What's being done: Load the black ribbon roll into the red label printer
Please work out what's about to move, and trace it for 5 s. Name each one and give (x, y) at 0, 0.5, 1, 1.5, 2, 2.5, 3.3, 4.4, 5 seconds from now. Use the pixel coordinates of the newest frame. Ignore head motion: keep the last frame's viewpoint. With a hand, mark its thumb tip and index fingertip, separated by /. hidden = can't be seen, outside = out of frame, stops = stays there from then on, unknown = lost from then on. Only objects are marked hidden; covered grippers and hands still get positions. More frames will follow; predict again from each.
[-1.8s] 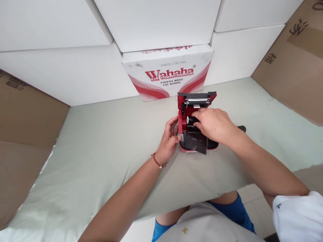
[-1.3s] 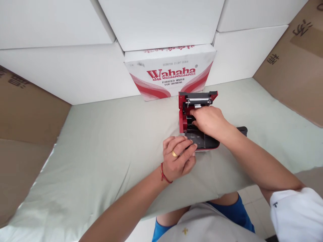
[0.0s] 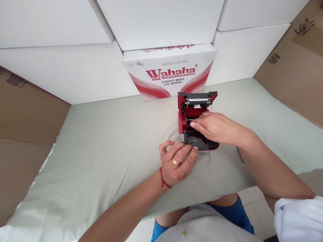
black ribbon roll: (192, 125) (198, 138) (198, 138) (198, 138) (198, 138) (198, 138) (193, 125) (236, 136) (231, 154)
left hand: (192, 150)/(198, 151) (190, 149)/(195, 153) (191, 151)/(195, 154) (191, 151)/(196, 153) (177, 133)/(174, 116) (183, 136)/(172, 113) (182, 135)/(178, 118) (180, 134)/(178, 119) (178, 138)/(181, 140)
right hand: (192, 124)/(199, 134) (207, 102)/(200, 97) (206, 134)/(200, 132) (207, 134)/(199, 131) (197, 165)/(190, 150) (190, 156)/(184, 149) (201, 122)/(199, 123) (230, 137)/(226, 134) (242, 130)/(235, 128)

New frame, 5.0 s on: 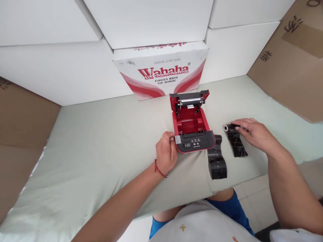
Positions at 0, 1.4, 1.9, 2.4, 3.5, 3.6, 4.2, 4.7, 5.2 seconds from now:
black ribbon roll: (233, 129) (188, 121) (193, 139) (193, 139) (193, 139) (193, 139) (193, 139) (189, 127) (189, 121)
left hand: (172, 137)/(176, 139) (188, 153)/(194, 148) (194, 149)/(205, 144) (195, 154)/(204, 144) (198, 161)/(205, 151) (180, 151)/(185, 141) (179, 137)/(163, 112) (180, 138)/(171, 115) (179, 137)/(172, 116)
right hand: (236, 127)/(229, 125) (192, 120)/(184, 117) (211, 93)/(204, 89) (206, 117)/(194, 109) (211, 150)/(195, 147) (210, 154)/(195, 152) (211, 153)/(197, 153) (195, 123)/(191, 126) (195, 123)/(191, 121)

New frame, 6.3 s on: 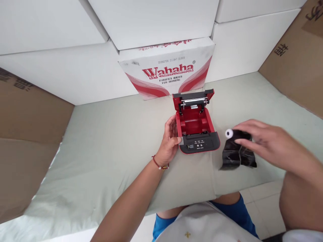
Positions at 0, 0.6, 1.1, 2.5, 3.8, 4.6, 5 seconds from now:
black ribbon roll: (238, 136) (193, 126) (198, 140) stops
left hand: (182, 138)/(176, 116) (183, 139)/(177, 116) (182, 139)/(176, 117) (187, 154)/(197, 152) (186, 154)/(193, 154) (181, 137)/(175, 120) (182, 137)/(170, 116)
right hand: (236, 138)/(228, 133) (197, 123)/(193, 122) (193, 132)/(185, 131) (202, 113)/(193, 101) (209, 131)/(198, 136) (204, 157)/(188, 151) (201, 160)/(187, 151)

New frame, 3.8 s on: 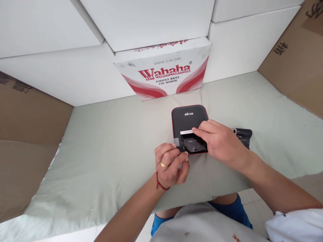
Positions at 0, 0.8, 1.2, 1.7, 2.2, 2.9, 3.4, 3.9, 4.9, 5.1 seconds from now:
black ribbon roll: (193, 143) (193, 143) (193, 143) (190, 128) (188, 125) (222, 140) (215, 164) stops
black ribbon roll: (243, 134) (243, 134) (243, 134) (243, 134) (243, 134) (243, 134) (242, 131) (225, 129) (188, 124) (188, 126)
left hand: (182, 155)/(189, 156) (177, 139)/(172, 121) (179, 139)/(167, 117) (179, 139)/(173, 121) (179, 139)/(173, 121) (178, 139)/(173, 121) (178, 139)/(173, 121) (177, 139)/(173, 121) (196, 155)/(202, 146) (197, 160)/(202, 146)
right hand: (205, 133)/(194, 138) (200, 159)/(184, 153) (196, 162)/(182, 153) (200, 124)/(190, 126) (193, 123)/(193, 122) (227, 137)/(226, 132) (242, 133)/(239, 126) unknown

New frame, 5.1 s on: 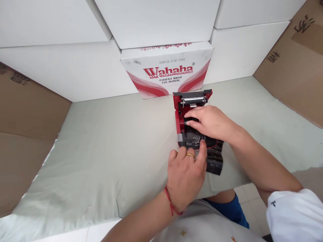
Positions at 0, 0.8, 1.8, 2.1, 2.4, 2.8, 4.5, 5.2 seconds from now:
black ribbon roll: (215, 160) (215, 160) (215, 160) (215, 160) (215, 160) (215, 160) (240, 137) (189, 122)
black ribbon roll: (191, 122) (196, 139) stops
left hand: (199, 155)/(204, 142) (208, 164)/(207, 146) (198, 159)/(202, 149) (179, 133)/(170, 113) (181, 136)/(166, 107) (180, 136)/(172, 111) (180, 136)/(176, 112) (177, 137)/(171, 122)
right hand: (189, 120)/(185, 121) (208, 122)/(196, 123) (217, 148)/(200, 151) (216, 152)/(203, 150) (216, 153)/(205, 150) (212, 132)/(198, 128) (216, 138)/(212, 127) (194, 117)/(190, 116)

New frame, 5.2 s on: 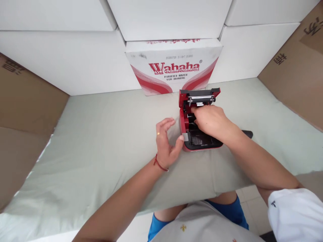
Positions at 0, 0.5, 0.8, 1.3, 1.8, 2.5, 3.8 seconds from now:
black ribbon roll: (193, 121) (200, 138) (200, 138) (200, 138) (200, 138) (200, 138) (194, 122)
left hand: (182, 136)/(177, 121) (191, 153)/(202, 152) (192, 152)/(204, 150) (191, 150)/(198, 148) (191, 150)/(197, 148) (181, 135)/(176, 125) (185, 137)/(180, 111)
right hand: (198, 117)/(193, 116) (211, 98)/(203, 105) (203, 98)/(198, 86) (215, 131)/(205, 126) (215, 131)/(204, 127) (197, 163)/(188, 151) (203, 121)/(199, 123)

